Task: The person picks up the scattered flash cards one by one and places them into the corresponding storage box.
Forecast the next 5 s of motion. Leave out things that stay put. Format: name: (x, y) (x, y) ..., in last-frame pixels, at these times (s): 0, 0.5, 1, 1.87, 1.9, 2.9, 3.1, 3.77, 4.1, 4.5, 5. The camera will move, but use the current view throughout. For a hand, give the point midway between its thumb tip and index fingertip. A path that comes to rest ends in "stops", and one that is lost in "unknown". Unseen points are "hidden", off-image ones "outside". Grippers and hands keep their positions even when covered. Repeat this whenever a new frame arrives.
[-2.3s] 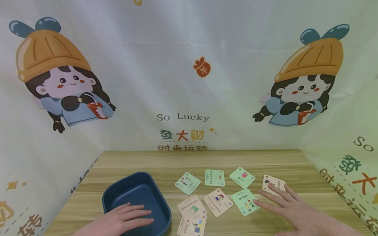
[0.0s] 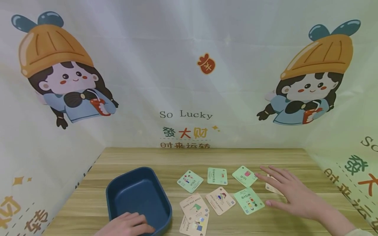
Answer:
left hand: (151, 230) (148, 228) (145, 227) (133, 221) (133, 221) (131, 217) (133, 218) (132, 218) (130, 220) stops
right hand: (250, 183) (249, 182) (250, 182) (250, 183) (250, 183) (251, 171) (252, 169) (261, 160) (264, 163) (267, 166) (270, 168)

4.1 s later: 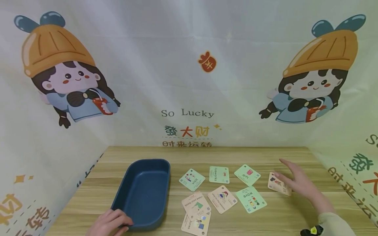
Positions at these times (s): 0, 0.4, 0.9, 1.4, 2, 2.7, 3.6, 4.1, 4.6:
right hand: (266, 162) (269, 165) (273, 167) (274, 169) (272, 173) (272, 178) (273, 180) (275, 178) (277, 176)

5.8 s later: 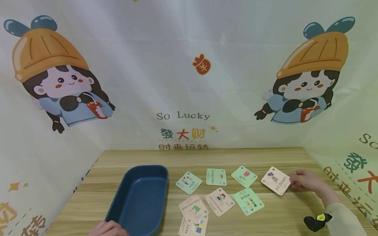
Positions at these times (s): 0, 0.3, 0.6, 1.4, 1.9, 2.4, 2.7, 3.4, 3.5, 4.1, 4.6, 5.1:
pink "sit down" flash card: (276, 181) (272, 178) (268, 175) (251, 167) (241, 161) (231, 158) (220, 158) (204, 159) (202, 159) (184, 160) (172, 162) (164, 167)
right hand: (278, 173) (275, 173) (271, 171) (253, 163) (243, 158) (234, 155) (226, 155) (212, 155) (210, 155) (195, 156) (184, 158) (176, 162)

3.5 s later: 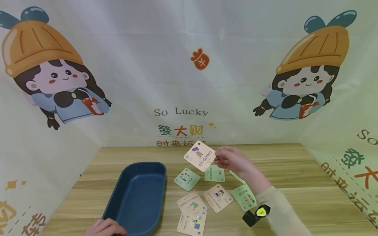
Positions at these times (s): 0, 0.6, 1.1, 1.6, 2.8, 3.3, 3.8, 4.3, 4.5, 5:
pink "sit down" flash card: (200, 156) (183, 157) (170, 159) (162, 164) (144, 180) (140, 185) (138, 193) (143, 213) stops
right hand: (208, 152) (193, 153) (182, 155) (174, 159) (159, 170) (155, 173) (153, 173) (157, 169) (158, 169) (161, 168)

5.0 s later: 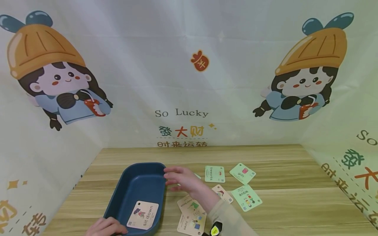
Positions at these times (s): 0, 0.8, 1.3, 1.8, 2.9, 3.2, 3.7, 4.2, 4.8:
right hand: (161, 169) (173, 168) (189, 165) (198, 163) (213, 162) (217, 162) (223, 162) (228, 163) (233, 163)

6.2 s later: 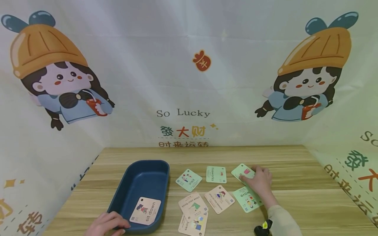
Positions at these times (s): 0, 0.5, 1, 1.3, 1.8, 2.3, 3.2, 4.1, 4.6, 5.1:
green "gift" flash card: (244, 174) (244, 174) (244, 175) (244, 177) (241, 176) (241, 173) (234, 157) (220, 154) (213, 152) (204, 149)
right hand: (239, 168) (239, 169) (242, 170) (244, 171) (244, 171) (244, 168) (236, 160) (223, 153) (216, 151) (207, 148)

